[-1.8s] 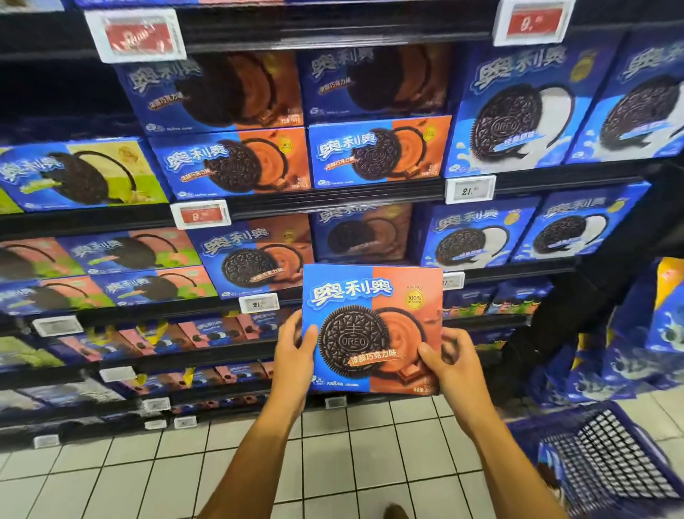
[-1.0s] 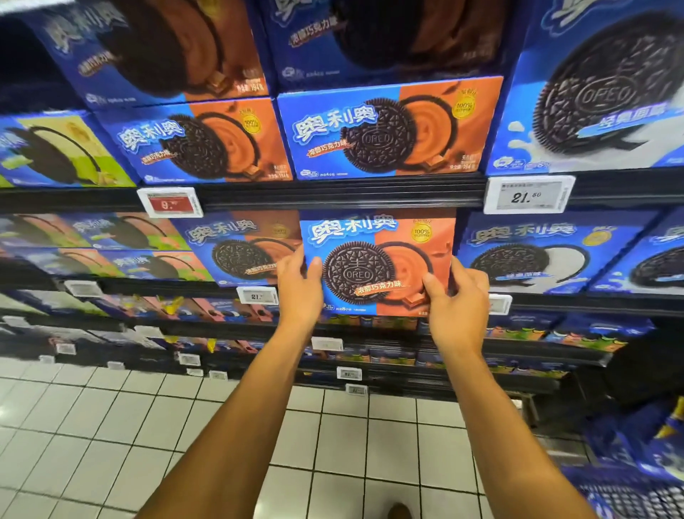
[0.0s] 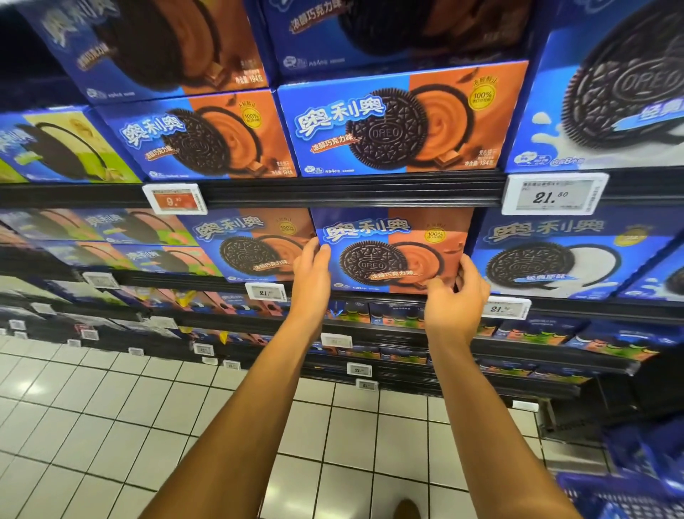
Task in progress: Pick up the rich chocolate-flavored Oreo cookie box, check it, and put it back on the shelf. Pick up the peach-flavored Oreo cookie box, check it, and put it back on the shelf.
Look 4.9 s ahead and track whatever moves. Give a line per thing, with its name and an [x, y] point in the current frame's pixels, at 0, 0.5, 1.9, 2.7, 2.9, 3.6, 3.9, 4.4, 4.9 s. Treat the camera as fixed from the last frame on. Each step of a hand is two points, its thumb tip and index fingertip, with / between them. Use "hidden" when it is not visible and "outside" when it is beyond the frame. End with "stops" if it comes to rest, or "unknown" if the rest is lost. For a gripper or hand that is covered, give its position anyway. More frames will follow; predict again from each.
peach Oreo box, blue, pink and green: [137, 227] [137, 227] [137, 227] [134, 228] [136, 235] [131, 245] [110, 248] [70, 270] outside
left hand: [328, 246]/[331, 235] [311, 267]/[306, 251] [156, 281]/[164, 272] [87, 244]/[77, 209] [87, 249]/[70, 213] [92, 245]/[70, 220] [61, 250]/[43, 224] outside outside
right hand: [436, 277]/[460, 254] [425, 289]/[461, 269] [201, 267]/[210, 242] [161, 237]/[165, 222] [171, 241]/[168, 216] [162, 246]/[164, 214] [141, 259]/[143, 224] [90, 270]/[108, 243] [12, 279]/[40, 240]

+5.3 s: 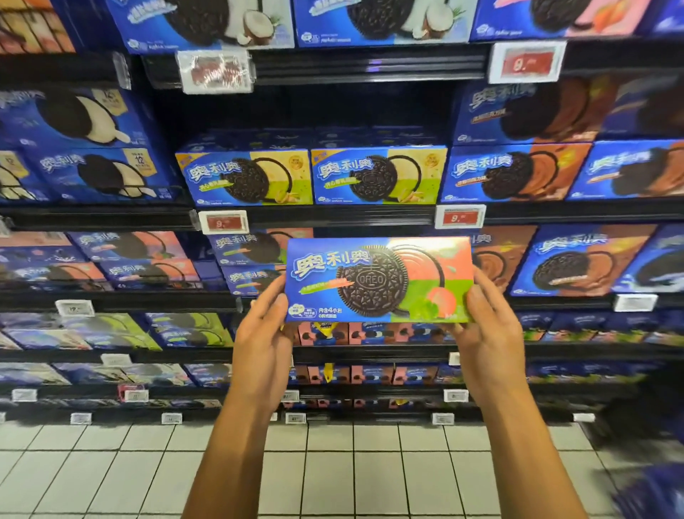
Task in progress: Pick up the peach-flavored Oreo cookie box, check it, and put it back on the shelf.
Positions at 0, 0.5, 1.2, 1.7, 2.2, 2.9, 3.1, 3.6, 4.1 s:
peach Oreo box, blue, pink and green: [378, 280] [458, 300] [513, 322] [550, 341] [532, 344] [522, 329] [517, 324] [495, 292] [483, 306]
left hand: [283, 301]/[289, 277] [367, 320]/[363, 294] [437, 348]/[426, 315] [603, 389]/[548, 322] [488, 373]/[490, 334] [451, 357]/[429, 322] [442, 344]/[425, 312] [408, 319]/[407, 302] [412, 328]/[419, 310]
right hand: [466, 289]/[462, 267] [563, 315]/[541, 285] [628, 341]/[591, 314] [569, 369]/[532, 355] [591, 363]/[560, 352] [641, 334]/[598, 317] [637, 329]/[584, 313] [642, 319]/[591, 296] [617, 350]/[593, 308]

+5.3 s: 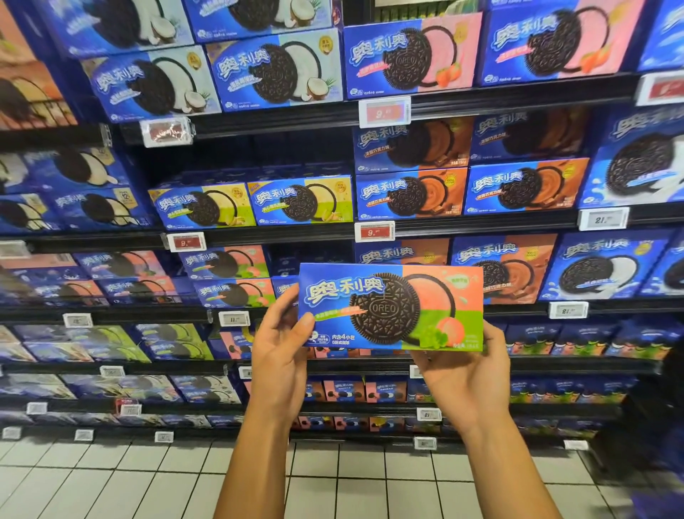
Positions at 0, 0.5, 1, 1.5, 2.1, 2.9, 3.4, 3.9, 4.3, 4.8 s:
peach Oreo box, blue, pink and green: [390, 307] [391, 302] [397, 306] [397, 311] [389, 305] [399, 303] [400, 303] [410, 307] [405, 296] [367, 300]
left hand: [313, 320]/[302, 289] [315, 332]/[295, 288] [317, 333]/[304, 289] [319, 334]/[303, 289] [312, 323]/[296, 285] [305, 294]/[325, 286] [298, 291]/[321, 286] [321, 313]/[318, 287] [380, 302]/[379, 283] [295, 300]/[331, 283]
right hand: [466, 315]/[444, 302] [465, 311]/[442, 297] [464, 318]/[450, 312] [464, 319]/[450, 305] [467, 309]/[448, 300] [481, 302]/[459, 288] [483, 306]/[461, 290] [492, 308]/[459, 289] [436, 302]/[428, 277] [442, 304]/[452, 281]

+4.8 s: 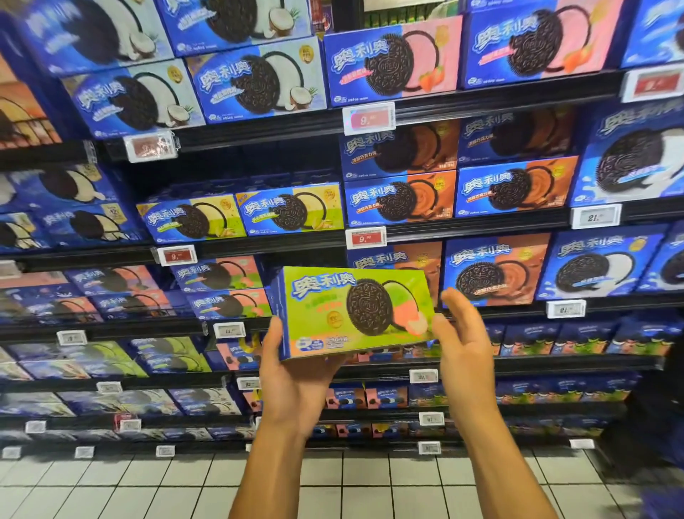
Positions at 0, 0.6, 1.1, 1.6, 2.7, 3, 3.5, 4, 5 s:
peach Oreo box, blue, pink and green: [355, 311] [359, 311] [359, 315] [369, 323] [367, 318] [366, 312] [365, 300] [365, 297] [374, 333]
left hand: [281, 315]/[318, 295] [277, 327]/[310, 310] [270, 328]/[299, 312] [280, 318]/[306, 312] [274, 322]/[284, 299] [294, 327]/[280, 293] [292, 331]/[269, 294] [289, 329]/[269, 292] [310, 337]/[304, 321]
right hand: [432, 312]/[442, 288] [443, 321]/[439, 293] [444, 315]/[438, 293] [455, 298]/[436, 310] [452, 309]/[442, 289] [440, 313]/[444, 287] [428, 326]/[453, 290] [428, 321]/[451, 288] [425, 318]/[435, 301]

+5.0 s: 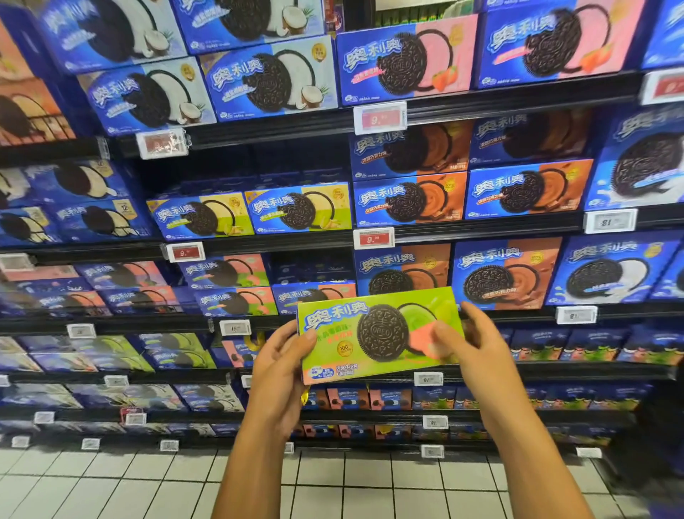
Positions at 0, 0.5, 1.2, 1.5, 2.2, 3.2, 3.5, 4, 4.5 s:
peach Oreo box, blue, pink and green: [381, 335] [362, 324] [338, 316] [300, 309] [301, 282] [309, 271] stops
left hand: [316, 337]/[311, 321] [330, 320]/[342, 308] [258, 329]/[272, 323] [246, 315]/[244, 304] [259, 281]/[260, 274] [271, 271]/[268, 271] [272, 273]/[272, 271] [273, 280]/[262, 268] [247, 312]/[242, 302]
right hand: [432, 321]/[443, 304] [355, 337]/[358, 310] [399, 307]/[375, 299] [359, 303]/[357, 288] [334, 282]/[344, 273] [342, 269]/[354, 265] [338, 269]/[354, 266] [342, 282]/[353, 270] [308, 306]/[311, 292]

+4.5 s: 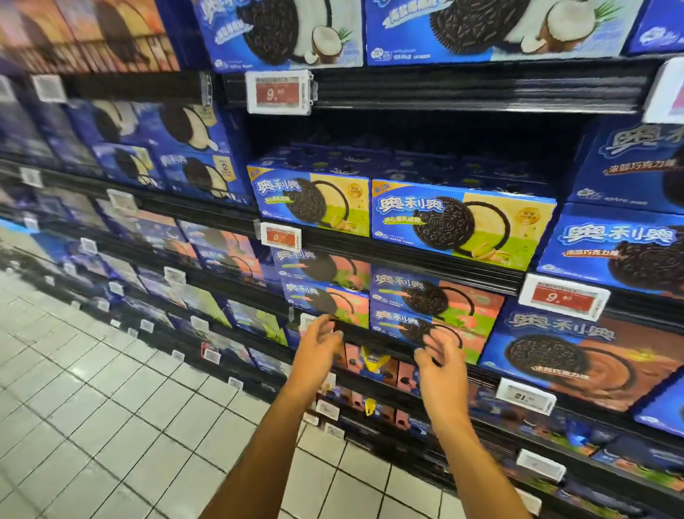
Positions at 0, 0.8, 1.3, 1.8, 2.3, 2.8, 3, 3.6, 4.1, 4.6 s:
peach Oreo box, blue, pink and green: [321, 269] [321, 269] [302, 265] [277, 303] [275, 339] [278, 405] [272, 418] [269, 414] [323, 428] [299, 438]
left hand: [338, 333]/[334, 316] [287, 263]/[278, 252] [273, 256]/[266, 254] [241, 280]/[242, 276] [222, 311]/[238, 304] [195, 367]/[223, 351] [177, 378]/[209, 359] [155, 371]/[204, 341] [200, 461]/[224, 374] [171, 470]/[183, 390]
right hand: [417, 350]/[425, 328] [342, 295]/[350, 281] [350, 318]/[361, 303] [329, 301]/[332, 299] [332, 355]/[344, 342] [351, 422]/[375, 392] [364, 437]/[372, 406] [383, 445]/[372, 413] [413, 470]/[388, 437] [381, 463]/[362, 439]

